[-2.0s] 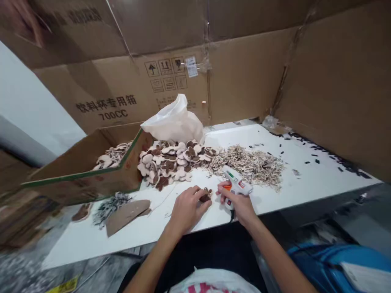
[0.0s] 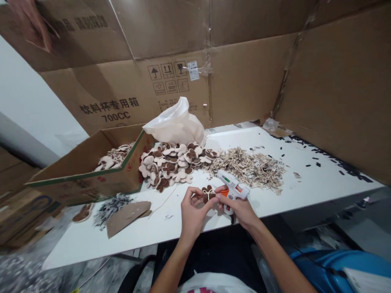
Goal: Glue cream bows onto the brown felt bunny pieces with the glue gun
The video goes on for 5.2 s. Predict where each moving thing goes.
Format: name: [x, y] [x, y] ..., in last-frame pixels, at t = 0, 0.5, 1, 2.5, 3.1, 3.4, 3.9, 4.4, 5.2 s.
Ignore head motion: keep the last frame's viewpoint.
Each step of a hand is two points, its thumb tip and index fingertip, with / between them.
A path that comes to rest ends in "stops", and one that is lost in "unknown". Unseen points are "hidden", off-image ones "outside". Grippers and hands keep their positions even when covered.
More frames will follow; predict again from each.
brown felt bunny with cream bow: [208, 195] [211, 196] [212, 200] [212, 202] [214, 201] [213, 201] [213, 203] [210, 205] [202, 193]
left hand: [215, 199]/[202, 197] [207, 195]/[200, 191] [212, 198]/[212, 200] [214, 203]/[214, 206] [213, 203]/[215, 203] [213, 202]/[213, 206] [213, 203]/[212, 210] [211, 204]/[209, 211] [202, 196]/[203, 201]

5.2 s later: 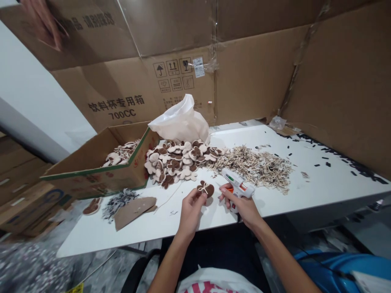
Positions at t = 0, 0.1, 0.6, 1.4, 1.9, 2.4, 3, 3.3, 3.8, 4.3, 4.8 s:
white glue gun with orange trigger: [239, 186] [237, 185] [228, 193] [226, 196] [226, 195] [225, 195] [226, 195] [232, 193] [242, 185] [249, 183] [250, 182]
brown felt bunny with cream bow: [206, 190] [201, 189] [193, 185] [196, 185] [195, 185] [195, 185] [195, 185] [196, 186] [217, 197] [228, 189] [227, 186]
left hand: [207, 193]/[208, 197] [199, 190]/[202, 195] [194, 187]/[195, 190] [194, 188]/[197, 191] [194, 188]/[197, 191] [194, 188]/[196, 192] [193, 188]/[196, 192] [194, 189]/[197, 192] [213, 197]/[212, 195] [214, 193]/[217, 192] [207, 173]/[207, 172]
right hand: [223, 188]/[222, 189] [223, 188]/[222, 192] [217, 197]/[217, 210] [218, 203]/[222, 216] [219, 203]/[222, 216] [218, 203]/[223, 215] [218, 204]/[222, 217] [220, 199]/[218, 206] [226, 188]/[225, 193] [233, 181]/[235, 184] [234, 180]/[235, 183]

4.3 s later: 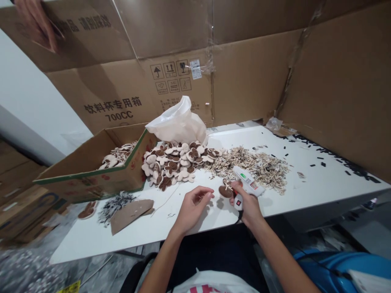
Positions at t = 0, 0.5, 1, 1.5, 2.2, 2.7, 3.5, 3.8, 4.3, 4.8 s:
white glue gun with orange trigger: [247, 184] [248, 183] [246, 183] [246, 183] [244, 184] [241, 185] [237, 186] stops
brown felt bunny with cream bow: [226, 190] [225, 188] [224, 188] [223, 187] [220, 188] [218, 190] [214, 190] stops
small white label: hidden hidden [203, 171] [214, 202] [214, 206] [210, 200] [207, 196] [207, 196] [210, 198] [211, 198]
left hand: [212, 194]/[215, 194] [205, 174]/[206, 173] [202, 173]/[203, 175] [215, 201]/[211, 204] [216, 205]/[214, 205] [212, 203]/[210, 193] [207, 197]/[206, 195] [208, 197]/[206, 197] [210, 199]/[209, 199] [211, 199]/[210, 200]
right hand: [231, 183]/[233, 185] [232, 181]/[233, 184] [231, 181]/[232, 185] [230, 182]/[231, 185] [228, 182]/[228, 186] [225, 185]/[226, 187] [221, 188]/[225, 189] stops

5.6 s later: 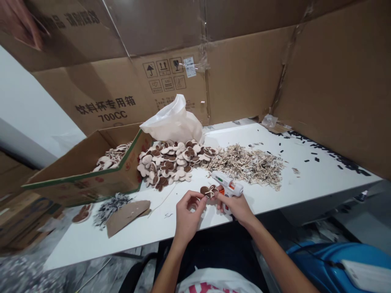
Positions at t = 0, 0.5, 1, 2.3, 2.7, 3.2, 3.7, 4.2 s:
left hand: [206, 198]/[204, 199] [205, 198]/[204, 198] [204, 198]/[203, 196] [209, 200]/[210, 203] [208, 200]/[208, 207] [208, 200]/[210, 204] [208, 200]/[209, 207] [206, 200]/[203, 194]

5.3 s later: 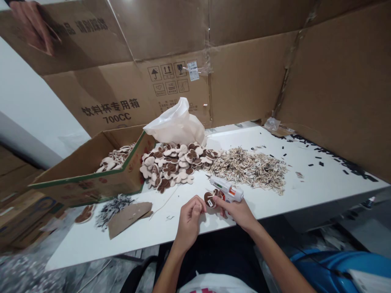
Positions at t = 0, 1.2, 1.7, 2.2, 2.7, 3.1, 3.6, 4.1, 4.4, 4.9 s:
left hand: [200, 201]/[204, 216] [198, 197]/[203, 197] [199, 199]/[202, 208] [207, 203]/[206, 198] [209, 203]/[209, 203] [209, 204]/[209, 204] [210, 204]/[210, 204] [209, 203]/[205, 200] [211, 202]/[210, 201] [211, 203]/[210, 209]

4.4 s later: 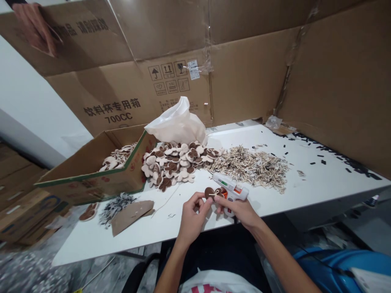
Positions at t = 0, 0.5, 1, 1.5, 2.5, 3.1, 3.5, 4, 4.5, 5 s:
left hand: [211, 200]/[210, 199] [212, 201]/[211, 207] [215, 204]/[214, 199] [199, 198]/[204, 208] [195, 197]/[197, 211] [201, 196]/[201, 196] [194, 196]/[197, 205] [199, 195]/[201, 197] [195, 196]/[199, 204] [200, 196]/[201, 198]

